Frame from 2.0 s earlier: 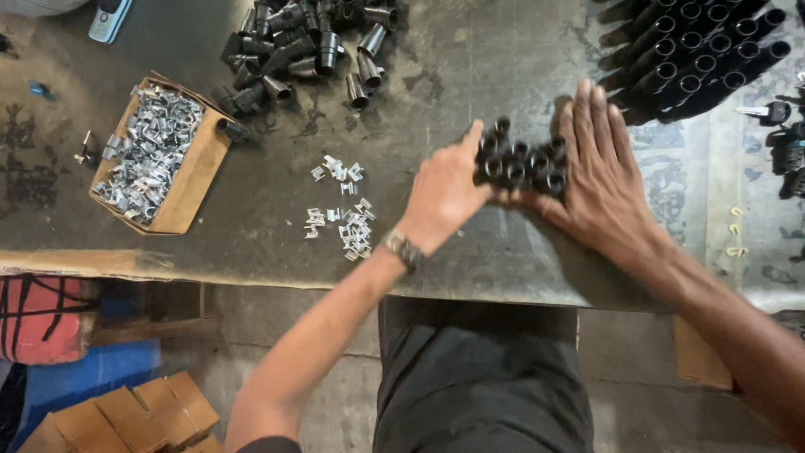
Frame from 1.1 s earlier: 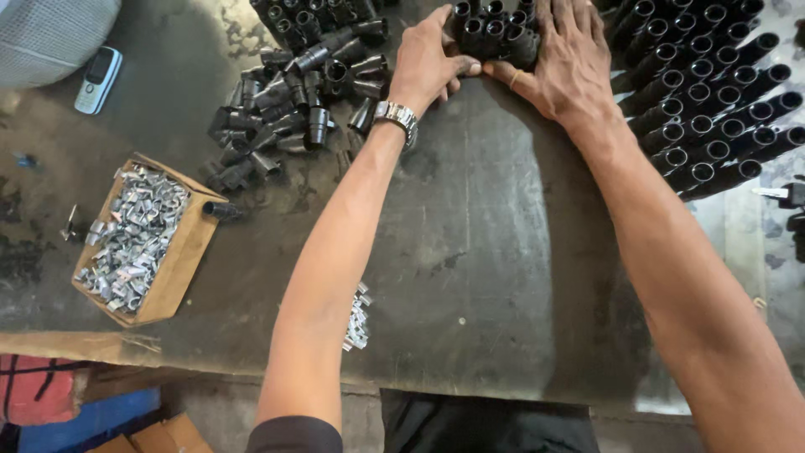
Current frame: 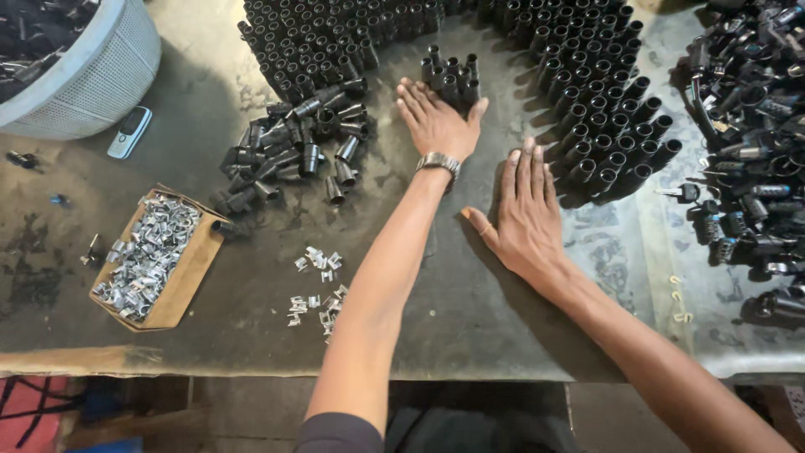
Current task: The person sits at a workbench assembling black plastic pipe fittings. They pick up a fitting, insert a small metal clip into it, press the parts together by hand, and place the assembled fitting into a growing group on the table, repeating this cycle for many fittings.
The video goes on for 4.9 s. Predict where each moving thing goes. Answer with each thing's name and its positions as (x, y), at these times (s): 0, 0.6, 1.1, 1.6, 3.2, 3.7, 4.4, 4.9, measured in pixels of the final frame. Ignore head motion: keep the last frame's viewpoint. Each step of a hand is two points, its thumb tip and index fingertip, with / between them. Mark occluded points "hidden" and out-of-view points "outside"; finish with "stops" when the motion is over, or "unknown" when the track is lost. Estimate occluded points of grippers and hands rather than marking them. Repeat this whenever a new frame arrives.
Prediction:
bunch of upright black fittings: (452, 76) (453, 29) (448, 25) hidden hidden hidden hidden hidden
handful of loose black fittings: hidden hidden hidden hidden hidden hidden (365, 177) (364, 205)
left hand: (490, 86)/(412, 66) (478, 32)/(413, 21) (486, 58)/(432, 28) (285, 233)/(276, 208) outside/(545, 449) (421, 445)/(423, 420) (404, 398)/(402, 381) (341, 288)/(332, 268)
right hand: (465, 209)/(517, 151) (445, 223)/(499, 162) (446, 215)/(501, 156) (415, 228)/(417, 168) unknown

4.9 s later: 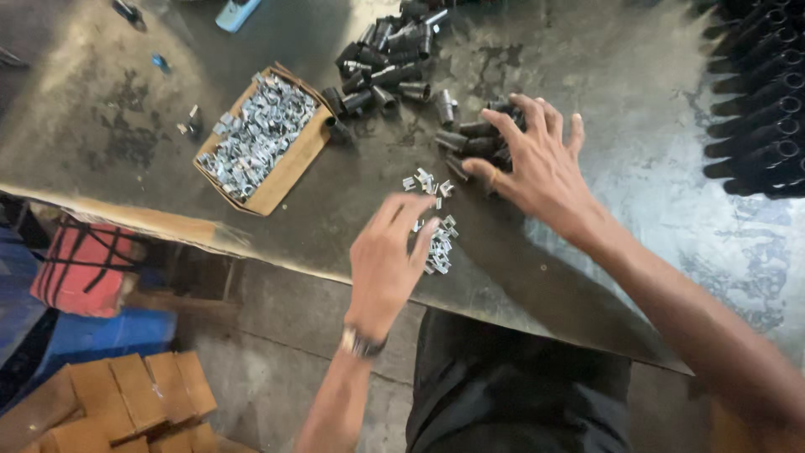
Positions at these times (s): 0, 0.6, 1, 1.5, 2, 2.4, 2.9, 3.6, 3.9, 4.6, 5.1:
black plastic fitting: hidden (526, 206) (539, 241) (575, 271) (592, 303) (574, 315) (575, 309) (682, 248) (697, 246) stops
black plastic fitting: hidden hidden hidden (569, 227) (569, 227) (569, 227) (569, 227) (569, 227) (569, 236) (577, 301) (557, 319)
small metal clip: hidden hidden hidden (484, 297) (505, 305) (552, 319) (554, 321) hidden hidden hidden hidden
small metal clip: hidden hidden hidden hidden hidden hidden hidden hidden hidden (497, 270) (550, 311)
left hand: (435, 220)/(431, 198) (475, 273)/(480, 232) (492, 265)/(501, 242) (479, 302)/(493, 280) (524, 311)/(515, 300) (554, 334)/(547, 307) (566, 339)/(556, 300) (485, 249)/(484, 232) (488, 261)/(485, 252) (506, 280)/(503, 257) (545, 325)/(547, 292)
right hand: (467, 167)/(489, 116) (521, 273)/(499, 222) (523, 286)/(531, 237) (552, 297)/(565, 261) (560, 328)/(580, 299) (553, 338)/(572, 313) (553, 335)/(572, 308) (609, 267)/(659, 243) (559, 267)/(576, 229) (564, 321)/(577, 294) (557, 340)/(574, 318)

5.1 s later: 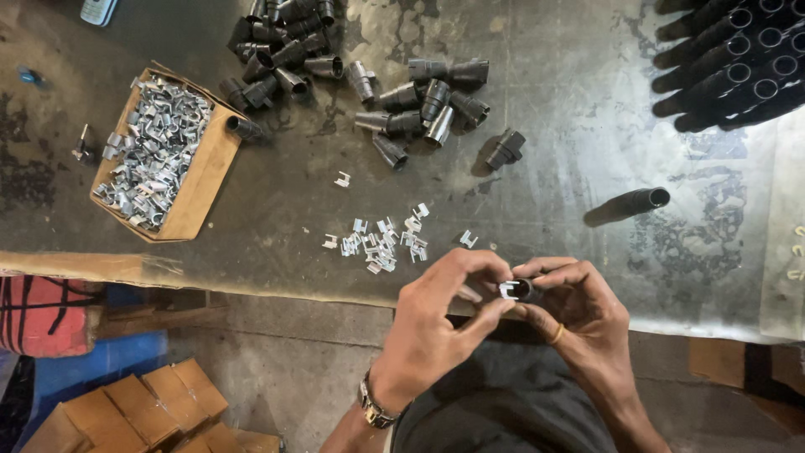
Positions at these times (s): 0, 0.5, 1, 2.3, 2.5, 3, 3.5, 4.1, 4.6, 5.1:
black plastic fitting: (648, 199) (648, 199) (648, 199) (648, 199) (648, 199) (648, 199) (648, 199) (673, 185) (706, 151) (736, 105)
black plastic fitting: (521, 289) (544, 294) (578, 221) (586, 218) (586, 218) (586, 218) (586, 218) (653, 204) (685, 169) (721, 132)
black plastic fitting: (504, 148) (504, 148) (504, 148) (509, 281) (502, 287) (498, 283) (560, 216) (629, 188) (673, 153) (709, 115)
small metal clip: (508, 289) (524, 285) hidden hidden hidden hidden hidden hidden hidden hidden
small metal clip: (468, 239) (468, 239) (468, 239) (483, 291) (487, 286) hidden hidden hidden hidden hidden
left hand: (505, 304)/(502, 271) (526, 309)/(529, 266) (566, 242)/(564, 196) (482, 304)/(475, 278) (483, 303)/(477, 292) (503, 299)/(500, 261) (555, 228)/(557, 188) (609, 211)/(610, 162) (655, 180)/(658, 148) (698, 125)/(674, 105)
right hand: (524, 309)/(539, 284) (526, 302)/(545, 284) (592, 269)/(627, 263) (505, 293)/(516, 258) (504, 296)/(510, 263) (508, 294)/(519, 260) (565, 247)/(679, 192) (622, 228)/(728, 173) (671, 198)/(728, 182) (702, 158)/(757, 146)

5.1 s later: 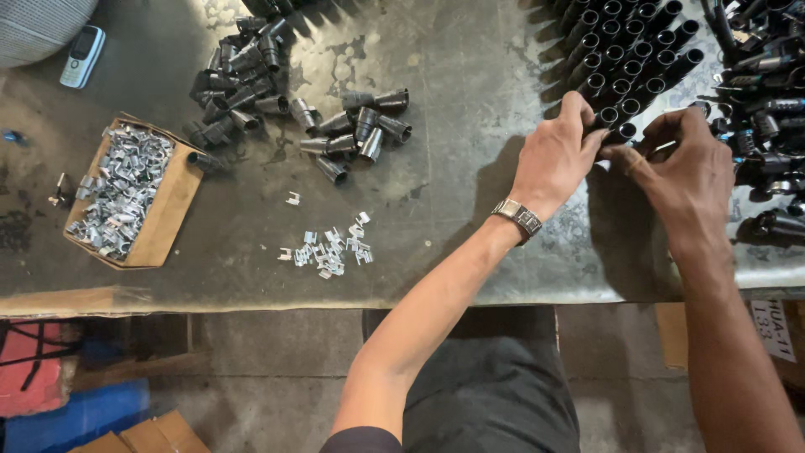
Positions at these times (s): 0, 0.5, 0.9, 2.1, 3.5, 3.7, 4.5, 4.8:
handful of loose black fittings: (357, 130) (357, 130) (357, 130) (357, 130) (418, 180) (410, 176) stops
black plastic fitting: (626, 109) (640, 100) (640, 100) hidden hidden hidden hidden hidden
black plastic fitting: (621, 133) (644, 121) (644, 121) hidden hidden hidden hidden hidden
black plastic fitting: hidden hidden hidden hidden (385, 233) (407, 249) (477, 277) (483, 281)
small metal clip: hidden hidden hidden hidden hidden hidden (426, 295) (451, 271)
left hand: (604, 130)/(581, 115) (559, 170)/(542, 150) (548, 202)/(537, 182) (368, 255)/(361, 238) (357, 233)/(353, 218) (356, 238)/(351, 226) (426, 300)/(424, 287) (437, 283)/(437, 272)
right hand: (615, 157)/(658, 143) (655, 137)/(709, 103) outside (575, 105)/(596, 36) (403, 252)/(388, 217) (423, 270)/(411, 229) (492, 284)/(479, 262) (498, 290)/(485, 265)

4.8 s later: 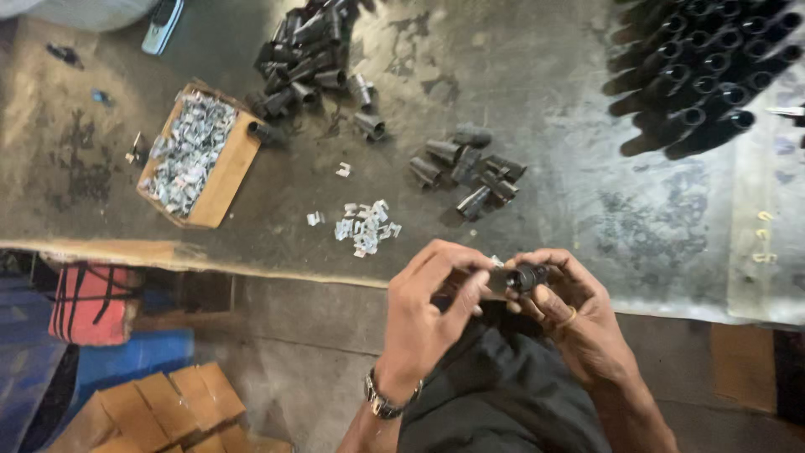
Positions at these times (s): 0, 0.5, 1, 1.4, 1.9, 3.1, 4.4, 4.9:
black plastic fitting: (526, 278) (631, 256) (794, 337) hidden hidden hidden hidden hidden
black plastic fitting: hidden hidden hidden hidden (500, 273) (481, 278) (566, 189) (566, 189)
black plastic fitting: (474, 201) (474, 201) (474, 201) (474, 201) (474, 201) (474, 201) (484, 197) (483, 260)
small metal clip: (494, 263) hidden hidden hidden hidden (482, 286) hidden hidden
small metal clip: hidden hidden hidden hidden hidden hidden (410, 243) (442, 271)
left hand: (478, 274)/(479, 263) (529, 326)/(531, 307) (498, 340)/(502, 327) (391, 266)/(389, 249) (427, 257)/(420, 248) (487, 298)/(483, 275) (416, 250)/(405, 237) (447, 283)/(441, 260)
right hand: (541, 289)/(529, 262) (622, 273)/(647, 239) (789, 361)/outside (566, 314)/(580, 282) (497, 299)/(511, 262) (494, 301)/(502, 269) (502, 227)/(472, 195) (484, 280)/(489, 247)

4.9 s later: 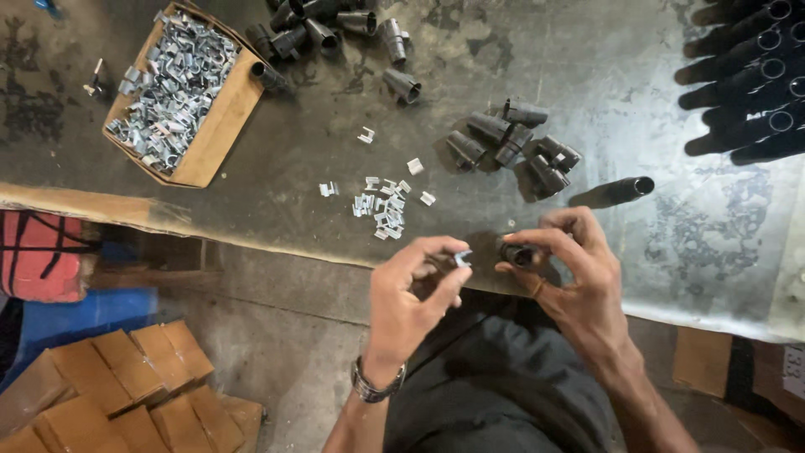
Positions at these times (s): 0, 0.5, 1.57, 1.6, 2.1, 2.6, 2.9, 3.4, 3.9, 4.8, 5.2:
black plastic fitting: (517, 253) (508, 271) (615, 220) stops
black plastic fitting: (547, 175) (547, 175) (547, 175) (547, 175) (539, 192) (535, 276) (509, 286) (505, 282) (520, 243) (576, 207) (603, 190)
black plastic fitting: (558, 152) (558, 152) (558, 152) (558, 152) (558, 152) (558, 152) (558, 152) (558, 152) (558, 152) (563, 136) (534, 274)
small metal clip: (462, 258) (490, 276) hidden hidden hidden hidden hidden hidden hidden hidden hidden
small metal clip: (428, 198) (428, 198) (428, 198) (432, 193) (460, 252) (474, 274) (491, 284) hidden hidden hidden hidden
small metal clip: (415, 166) (415, 166) (415, 166) (415, 166) (415, 166) (415, 166) (415, 166) (415, 166) (415, 166) (457, 228) (479, 262)
left hand: (467, 271)/(462, 246) (493, 291)/(488, 264) (433, 208)/(423, 183) (436, 205)/(427, 182) (458, 260)/(461, 242) (464, 276)/(464, 264) (475, 289)/(481, 274) (489, 290)/(491, 275) (532, 248)/(526, 222) (431, 179)/(429, 161) (481, 273)/(473, 242)
right hand: (503, 270)/(515, 236) (501, 284)/(508, 252) (578, 234)/(637, 209) (575, 235)/(633, 211) (526, 211)/(547, 176) (527, 292)/(515, 265) (499, 301)/(514, 264) (496, 298)/(508, 265) (535, 278)/(582, 250) (552, 149)/(576, 118) (524, 292)/(522, 255)

